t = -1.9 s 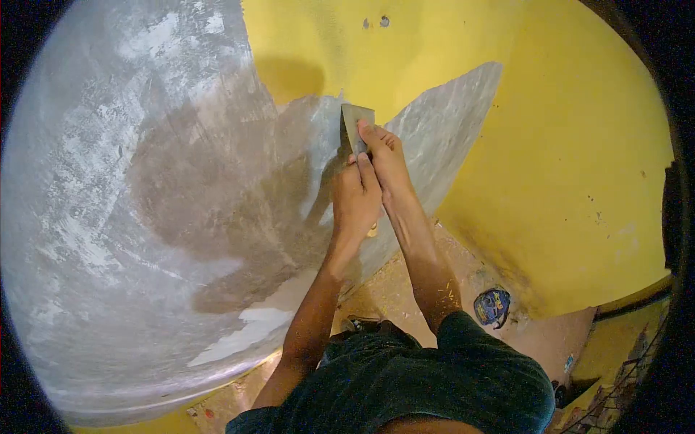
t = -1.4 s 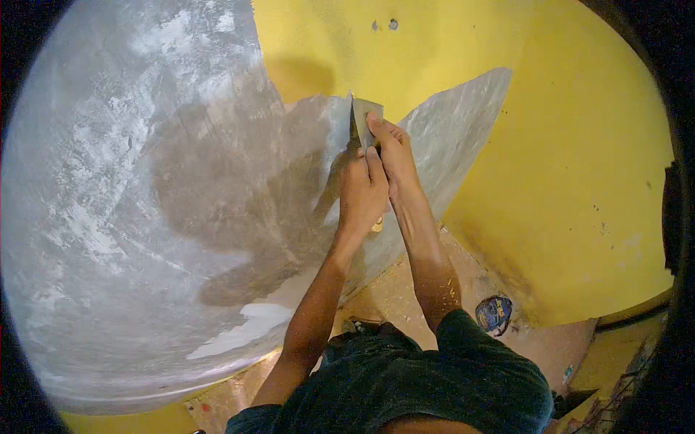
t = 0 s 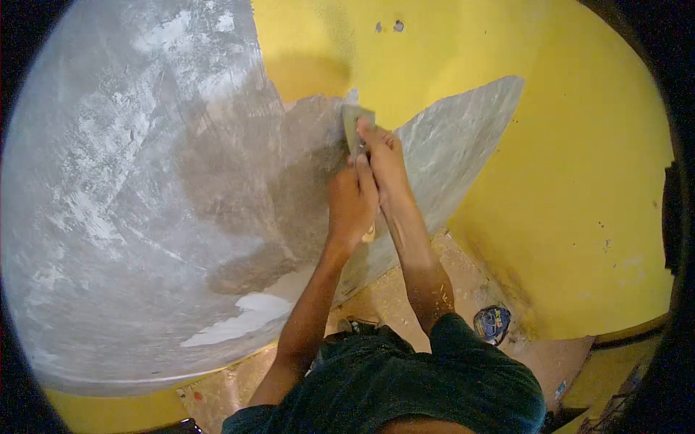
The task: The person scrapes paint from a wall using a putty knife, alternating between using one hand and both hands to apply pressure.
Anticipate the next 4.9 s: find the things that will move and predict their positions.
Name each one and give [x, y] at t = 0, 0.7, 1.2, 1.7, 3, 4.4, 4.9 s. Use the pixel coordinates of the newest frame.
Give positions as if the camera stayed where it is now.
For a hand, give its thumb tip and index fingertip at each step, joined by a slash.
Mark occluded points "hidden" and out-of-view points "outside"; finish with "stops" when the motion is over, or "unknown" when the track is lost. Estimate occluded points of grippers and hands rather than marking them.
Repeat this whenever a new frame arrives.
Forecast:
putty knife with wooden handle: [364, 165] [366, 155] [369, 163] [364, 164] [358, 163] [351, 143] [339, 159]
left hand: [360, 158]/[369, 181] [369, 150]/[378, 176] [366, 150]/[383, 181] [362, 151]/[377, 179] [351, 150]/[372, 175] [348, 130]/[367, 152] [326, 147]/[352, 166]
right hand: [362, 118]/[354, 137] [363, 105]/[361, 129] [358, 109]/[353, 129] [352, 110]/[347, 133] [341, 123]/[337, 143] [335, 102]/[331, 122] [317, 108]/[317, 133]

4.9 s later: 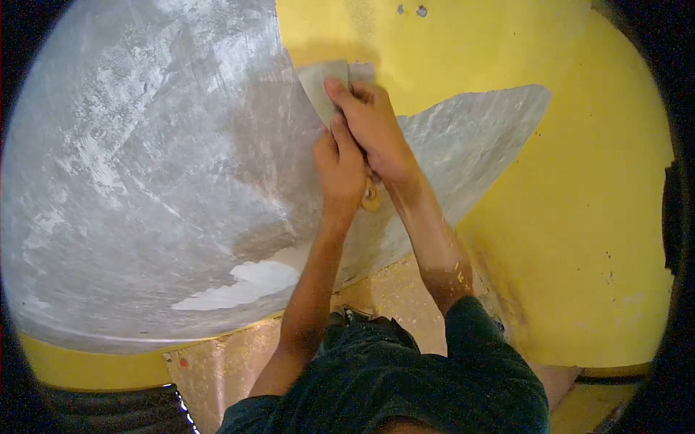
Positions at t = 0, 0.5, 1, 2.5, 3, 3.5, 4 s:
putty knife with wooden handle: [346, 132] [330, 163] [372, 221] [355, 247] [383, 214] [366, 217] [377, 178]
left hand: [335, 119]/[360, 142] [326, 139]/[347, 151] [376, 226]/[371, 251] [339, 213]/[373, 190] [357, 198]/[356, 137] [183, 109]/[218, 58] [290, 1]/outside
right hand: [330, 79]/[328, 105] [312, 111]/[311, 133] [386, 182]/[388, 170] [352, 264]/[357, 235] [375, 231]/[385, 204] [376, 209]/[363, 211] [390, 154]/[371, 175]

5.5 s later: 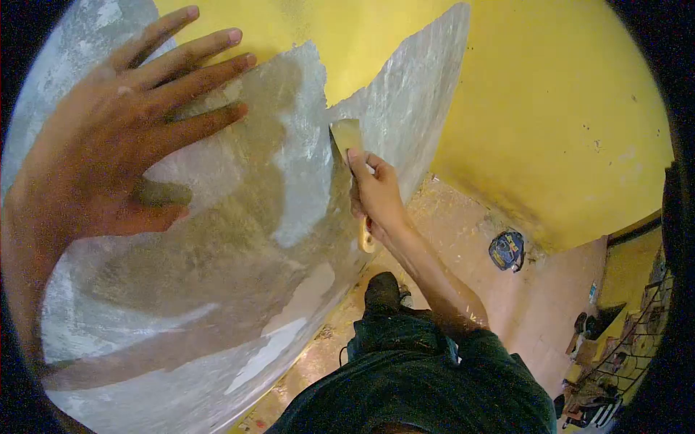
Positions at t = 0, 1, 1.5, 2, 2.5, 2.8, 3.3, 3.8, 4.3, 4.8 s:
putty knife with wooden handle: [358, 181] [358, 157] [362, 149] [359, 169] [361, 168] [363, 159] [363, 158] [360, 165] [362, 167] [366, 162]
left hand: [163, 206]/[241, 103] [143, 202]/[218, 99] [156, 194]/[217, 99] stops
right hand: [350, 147]/[346, 163] [348, 128]/[344, 140] [353, 115]/[350, 128] [348, 137]/[346, 154] [350, 133]/[345, 151] [353, 126]/[347, 143] [356, 121]/[349, 141] [346, 126]/[344, 141] [351, 125]/[350, 138] [352, 125]/[351, 142]

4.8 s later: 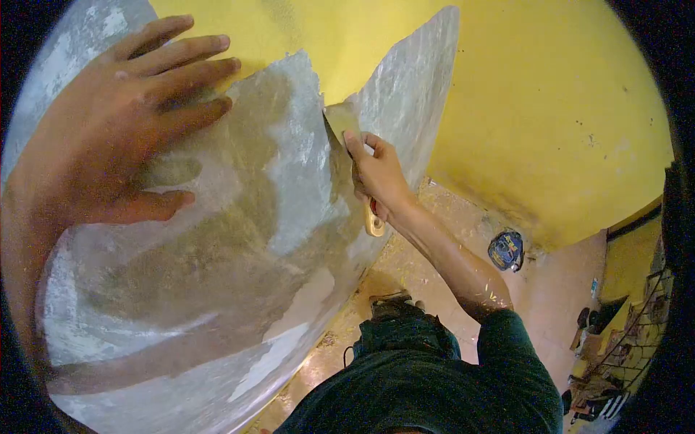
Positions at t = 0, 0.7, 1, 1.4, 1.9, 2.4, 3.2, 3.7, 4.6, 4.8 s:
putty knife with wooden handle: [359, 165] [359, 126] [359, 118] [360, 136] [364, 128] [360, 114] [358, 110] [452, 247] [355, 179] [352, 179]
left hand: [158, 195]/[219, 100] [161, 202]/[213, 100] [164, 205]/[215, 103] [163, 196]/[220, 99] [166, 198]/[215, 102] [166, 206]/[212, 103] [177, 87]/outside [294, 189]/[338, 140] unknown
right hand: [345, 130]/[344, 146] [345, 92]/[345, 107] [345, 85]/[344, 103] [346, 103]/[342, 121] [348, 89]/[346, 108] [346, 80]/[345, 97] [352, 71]/[341, 90] [454, 228]/[451, 231] [353, 160]/[354, 172] [344, 157]/[342, 177]

